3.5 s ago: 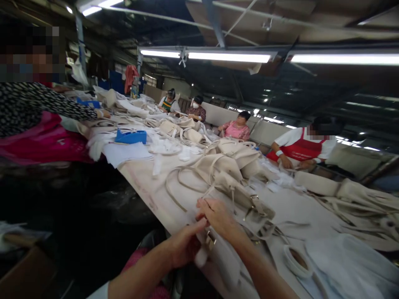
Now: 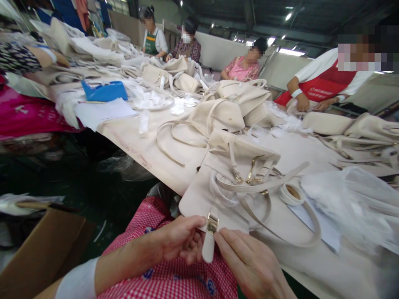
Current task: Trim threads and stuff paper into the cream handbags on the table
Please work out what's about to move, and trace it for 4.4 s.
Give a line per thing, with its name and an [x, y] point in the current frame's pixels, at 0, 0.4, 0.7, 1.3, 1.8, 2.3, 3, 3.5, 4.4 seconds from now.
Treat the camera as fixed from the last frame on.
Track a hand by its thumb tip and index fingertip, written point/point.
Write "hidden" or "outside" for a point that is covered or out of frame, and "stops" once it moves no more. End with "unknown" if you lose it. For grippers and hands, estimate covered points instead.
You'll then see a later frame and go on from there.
cream handbag with gold clasp: [227, 183] [226, 183] [225, 183] [224, 181] [224, 181] [223, 179] [241, 188] [243, 186] [242, 185]
left hand: [206, 220]/[206, 249] [206, 223]/[205, 253] [208, 223]/[204, 256] [206, 224]/[205, 255] [205, 226]/[204, 260] [210, 221]/[206, 258] [235, 236]/[232, 240] [235, 252]/[222, 249] [230, 233]/[231, 237]
right hand: [228, 251]/[214, 237] [215, 239]/[211, 241] [216, 225]/[216, 233] [221, 245]/[209, 238] [214, 230]/[214, 239] unknown

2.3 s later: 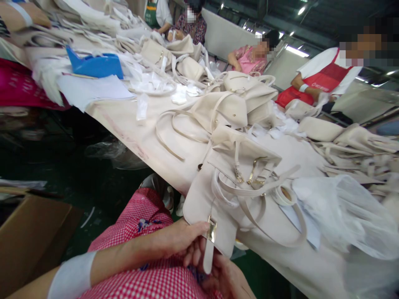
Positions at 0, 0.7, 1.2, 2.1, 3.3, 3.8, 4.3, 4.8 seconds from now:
cream handbag with gold clasp: [228, 179] [247, 191] [248, 188] [246, 187] [245, 188] stops
left hand: [212, 222]/[206, 259] [241, 241]/[234, 242] [236, 254]/[223, 250] [231, 233]/[232, 238] [227, 247]/[221, 247] [227, 240]/[226, 241] [224, 231]/[228, 239] [203, 245]/[201, 247]

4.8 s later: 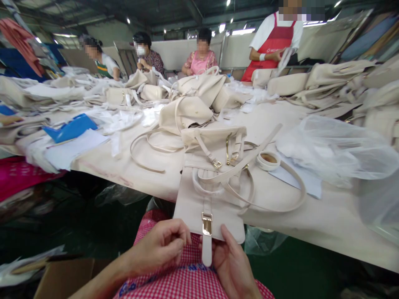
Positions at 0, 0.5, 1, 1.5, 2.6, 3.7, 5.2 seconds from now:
cream handbag with gold clasp: [212, 174] [207, 165] [197, 141] [198, 146] [191, 162] [192, 153] [192, 149]
left hand: [185, 241]/[185, 244] [139, 216]/[153, 204] [167, 112]/[175, 118] [174, 113]/[171, 110] [184, 157]/[191, 165] [219, 136]/[220, 140] [227, 135]/[226, 145]
right hand: [220, 222]/[209, 216] [226, 194]/[208, 200] outside/[175, 56] [186, 134]/[189, 130] [173, 144]/[177, 149] unknown

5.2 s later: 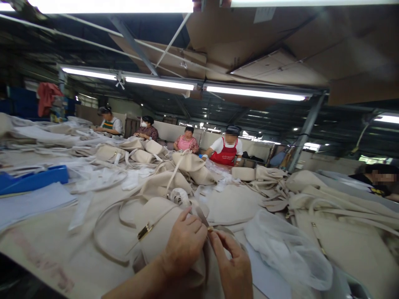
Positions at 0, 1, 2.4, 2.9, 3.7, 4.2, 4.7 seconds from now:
cream handbag with gold clasp: [175, 239] [173, 243] [167, 242] [166, 243] [163, 246] stops
left hand: [205, 230]/[205, 239] [206, 237]/[208, 248] [202, 238]/[197, 251] [198, 236]/[198, 244] [198, 240]/[193, 256] [198, 244]/[190, 256] [196, 246]/[190, 260]
right hand: [213, 235]/[209, 236] [214, 236]/[209, 239] [206, 236]/[203, 236] [222, 254]/[223, 257] [214, 229]/[216, 240] [205, 235]/[199, 242] [211, 226]/[217, 238]

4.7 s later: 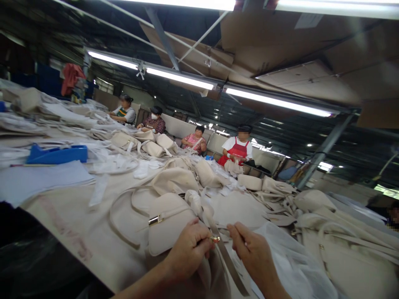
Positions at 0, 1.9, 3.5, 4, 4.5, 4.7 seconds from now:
cream handbag with gold clasp: [178, 236] hidden [172, 217] [168, 218] [171, 223] [171, 221]
right hand: [226, 227]/[228, 239] [221, 217]/[219, 204] unknown

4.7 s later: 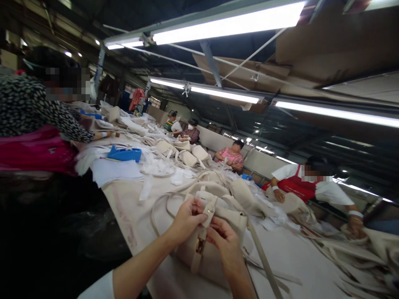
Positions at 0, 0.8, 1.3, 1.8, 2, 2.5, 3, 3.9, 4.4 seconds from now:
left hand: [207, 217]/[206, 211] [210, 216]/[206, 216] [204, 224]/[201, 219] [205, 226]/[203, 222] [210, 231]/[205, 224] [207, 232]/[206, 231] [213, 240]/[207, 230] [212, 244]/[211, 233] [213, 220]/[203, 214]
right hand: [206, 225]/[206, 218] [203, 227]/[203, 229] [202, 227]/[202, 226] unknown

